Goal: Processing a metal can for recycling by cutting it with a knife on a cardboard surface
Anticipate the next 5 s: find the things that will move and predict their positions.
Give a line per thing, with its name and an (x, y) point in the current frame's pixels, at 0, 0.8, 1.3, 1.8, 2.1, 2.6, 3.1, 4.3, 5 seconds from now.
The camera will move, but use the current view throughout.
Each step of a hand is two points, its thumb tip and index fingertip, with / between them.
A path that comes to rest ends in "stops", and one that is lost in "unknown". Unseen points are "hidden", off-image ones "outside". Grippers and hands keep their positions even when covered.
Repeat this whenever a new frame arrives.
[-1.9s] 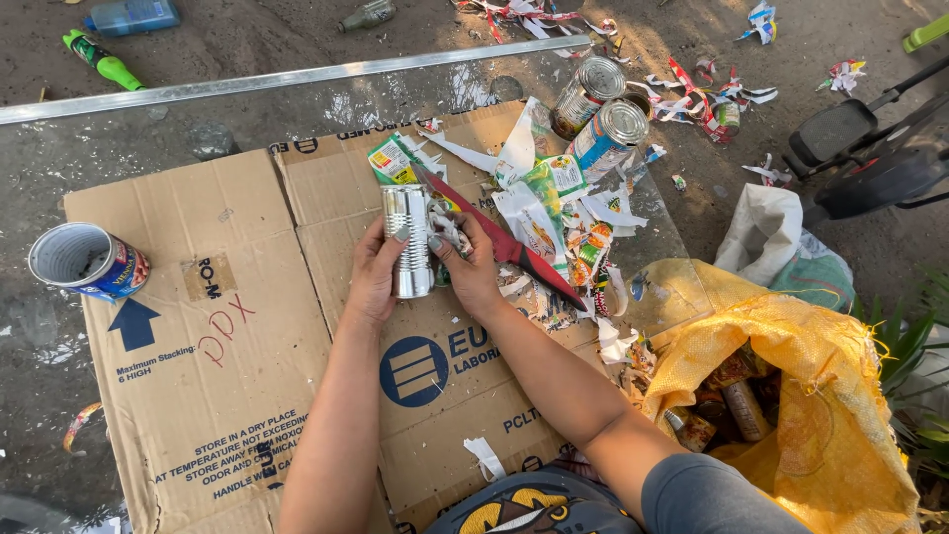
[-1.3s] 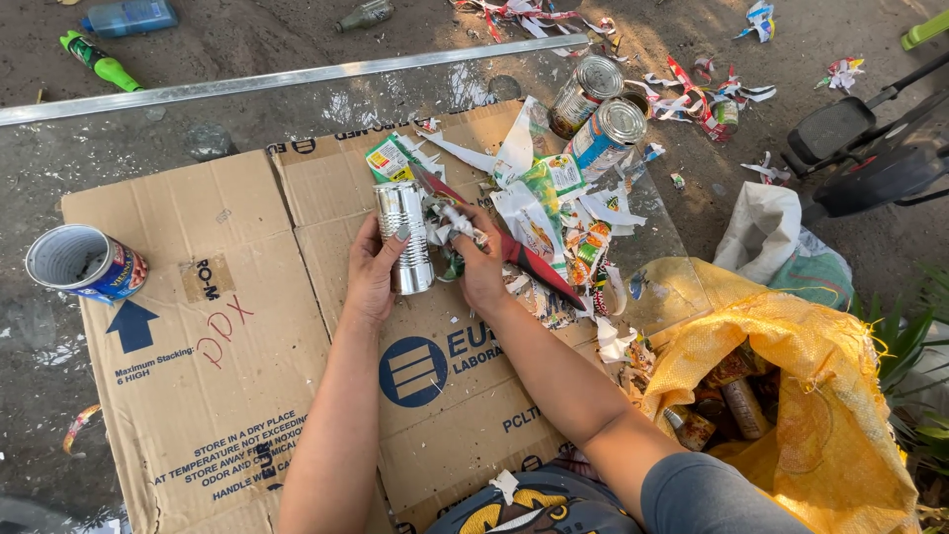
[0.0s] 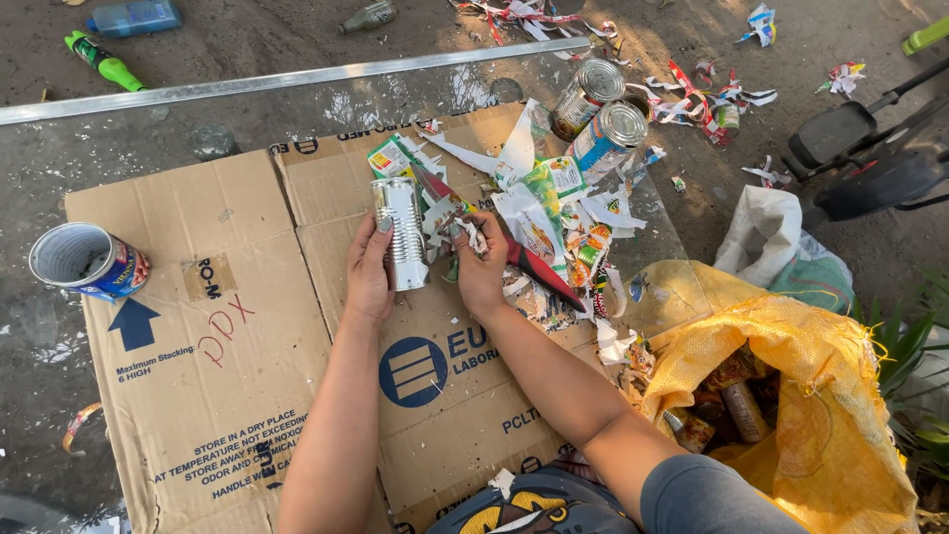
bare silver ribbed can: (400, 234) (431, 251) (433, 248) (405, 240) (390, 226) (379, 227) (382, 228) (450, 201) (421, 225)
crumpled torn paper label: (461, 231) (475, 231) (476, 230) (457, 246) (457, 232) (441, 243) (431, 265) (445, 264) (440, 257)
left hand: (384, 224)/(384, 202) (442, 257)/(416, 206) (444, 251)/(419, 205) (410, 230)/(389, 204) (370, 221)/(377, 210) (379, 227)/(374, 210) (372, 236)/(371, 206) (428, 243)/(422, 232) (384, 224)/(380, 210)
right hand: (452, 224)/(457, 220) (464, 215)/(463, 214) (467, 214)/(467, 207) (446, 234)/(446, 234) (442, 230)/(449, 222) (423, 250)/(425, 233) (410, 265)/(414, 234) (428, 235)/(446, 208) (403, 263)/(420, 225)

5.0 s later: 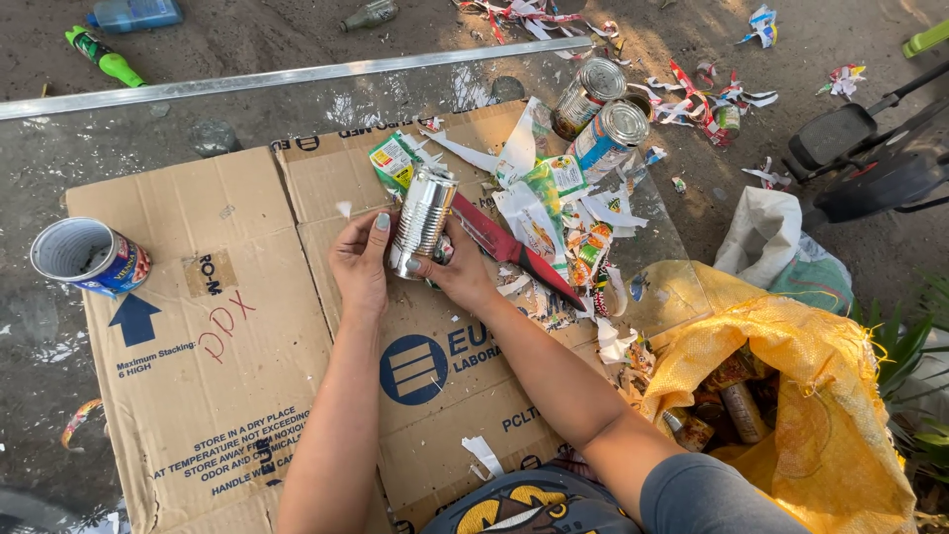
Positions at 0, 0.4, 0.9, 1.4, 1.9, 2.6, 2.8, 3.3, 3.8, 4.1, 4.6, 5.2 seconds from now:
bare silver ribbed can: (423, 223) (422, 217) (420, 227) (420, 227) (411, 240) (420, 255) stops
crumpled torn paper label: (442, 255) (440, 273) (437, 277) (436, 278) (440, 282) (446, 290) (447, 291) hidden hidden hidden hidden hidden
left hand: (386, 222)/(382, 207) (432, 243)/(400, 205) (396, 222)/(395, 214) (407, 231)/(396, 217) (374, 219)/(386, 216) (406, 233)/(394, 221) (397, 230)/(393, 225) (403, 226)/(396, 218) (399, 225)/(394, 236) (393, 228)/(394, 240) (396, 230)/(397, 235) (389, 226)/(393, 230)
right hand: (405, 261)/(422, 223) (435, 230)/(429, 209) (423, 239)/(417, 220) (418, 244)/(418, 226) (418, 261)/(413, 229) (419, 272)/(416, 245) (419, 273)/(416, 247) (415, 268)/(416, 247) (412, 277)/(417, 249) (412, 279)/(417, 248) stops

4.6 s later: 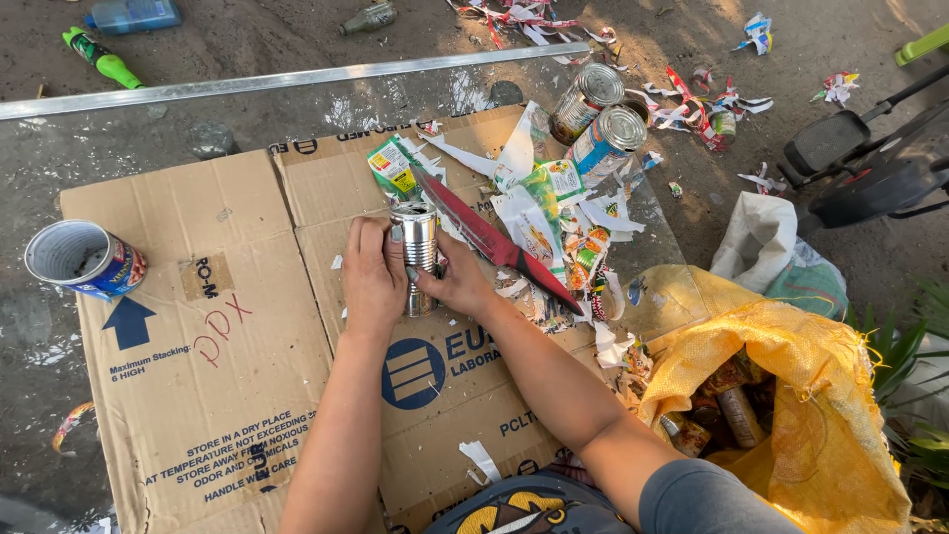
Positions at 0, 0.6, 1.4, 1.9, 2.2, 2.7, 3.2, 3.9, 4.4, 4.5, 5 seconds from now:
left hand: (395, 231)/(396, 236) (388, 227)/(392, 231) (375, 223)/(381, 225) (393, 227)/(396, 223) (394, 229)/(393, 223) (391, 227)/(391, 231) (384, 223)/(388, 231) (399, 223)/(386, 202) (387, 218)/(391, 207) (386, 219)/(385, 208) (390, 223)/(395, 218)

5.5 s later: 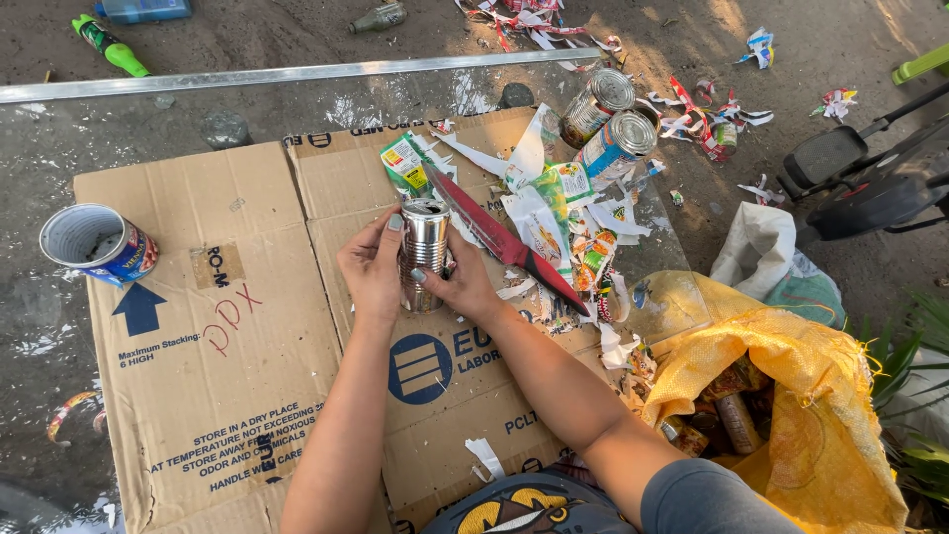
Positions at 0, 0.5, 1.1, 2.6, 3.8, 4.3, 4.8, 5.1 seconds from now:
left hand: (398, 224)/(400, 211) (405, 229)/(399, 213) (412, 223)/(409, 217) (401, 236)/(404, 231) (387, 236)/(395, 230) (400, 220)/(403, 233) (388, 222)/(393, 231) (363, 217)/(377, 227)
right hand: (412, 277)/(423, 237) (415, 274)/(424, 237) (419, 273)/(424, 245) (418, 275)/(423, 244) (423, 266)/(420, 239) (421, 268)/(420, 241) (421, 264)/(418, 236) (426, 248)/(437, 225)

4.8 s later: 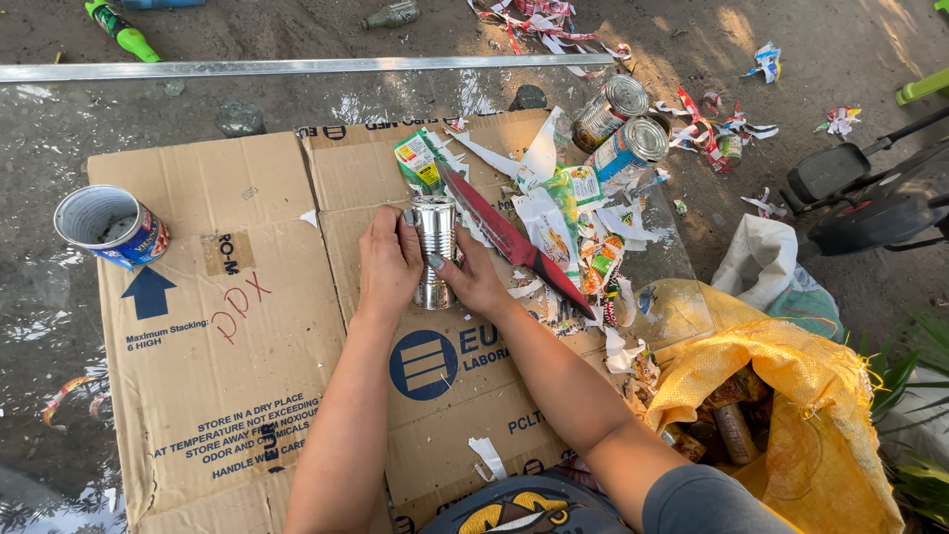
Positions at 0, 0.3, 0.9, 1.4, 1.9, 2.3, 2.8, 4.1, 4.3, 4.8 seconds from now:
bare silver ribbed can: (434, 252) (444, 241) (441, 247) (440, 247) (437, 250) (433, 251) (437, 242) (452, 226) stops
left hand: (402, 217)/(406, 226) (377, 211)/(390, 222) (388, 208)/(394, 210) (430, 227)/(423, 213) (408, 217)/(410, 221) (369, 208)/(379, 203) (381, 216)/(404, 211) (388, 219)/(396, 237) (390, 224)/(392, 223) (374, 226)/(380, 216)
right hand: (432, 260)/(430, 232) (438, 245)/(448, 223) (442, 254)/(434, 226) (441, 255)/(433, 233) (436, 259)/(430, 235) (432, 260)/(429, 233) (445, 246)/(437, 225) (467, 227)/(477, 212) stops

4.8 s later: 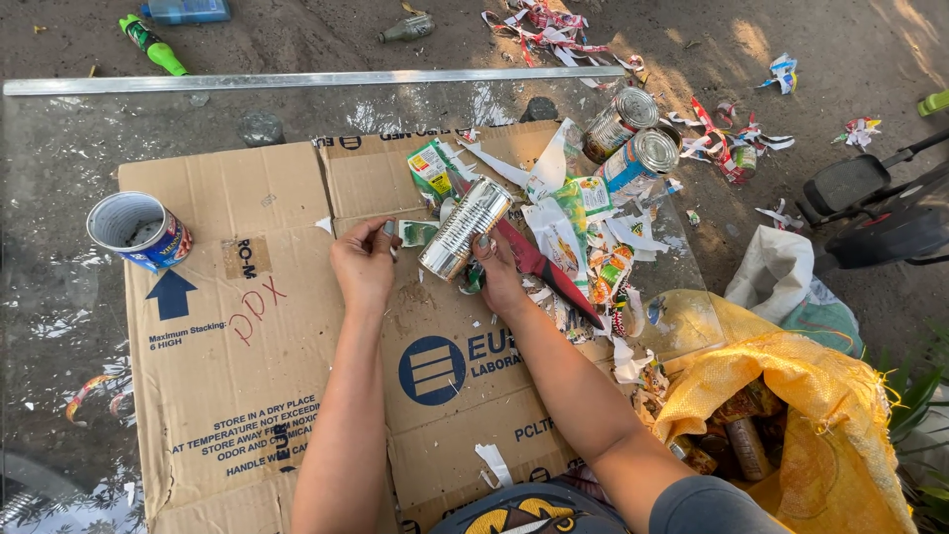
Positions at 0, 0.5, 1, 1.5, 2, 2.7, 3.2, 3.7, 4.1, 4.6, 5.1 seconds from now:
bare silver ribbed can: (466, 228) (460, 235) (429, 231) (399, 223) (413, 227) (414, 233) (422, 236) (425, 234) (428, 242) (430, 240) (435, 238)
red kitchen knife: (526, 257) (526, 257) (526, 257) (526, 257) (515, 251) (481, 261) (441, 265) (446, 257) (444, 263) (436, 275) (433, 280)
crumpled torn paper label: (473, 276) (470, 278) (511, 211) (580, 208) stops
left hand: (387, 231)/(393, 221) (407, 216)/(414, 207) (419, 219)/(431, 217) (372, 208)/(409, 209) (395, 213)/(417, 216) (379, 208)/(425, 217) (399, 219)/(423, 230) (404, 216)/(426, 230) (405, 223)/(424, 236) (411, 218)/(432, 228) (405, 214)/(426, 224)
right hand: (479, 233)/(489, 221) (469, 242)/(474, 230) (513, 210)/(503, 211) (620, 208)/(607, 155) (525, 272)/(529, 238) (495, 265)/(496, 263) (455, 266)/(461, 272) (449, 265)/(458, 266) (454, 266)/(460, 265) (453, 274)/(461, 274) (450, 279)/(454, 278)

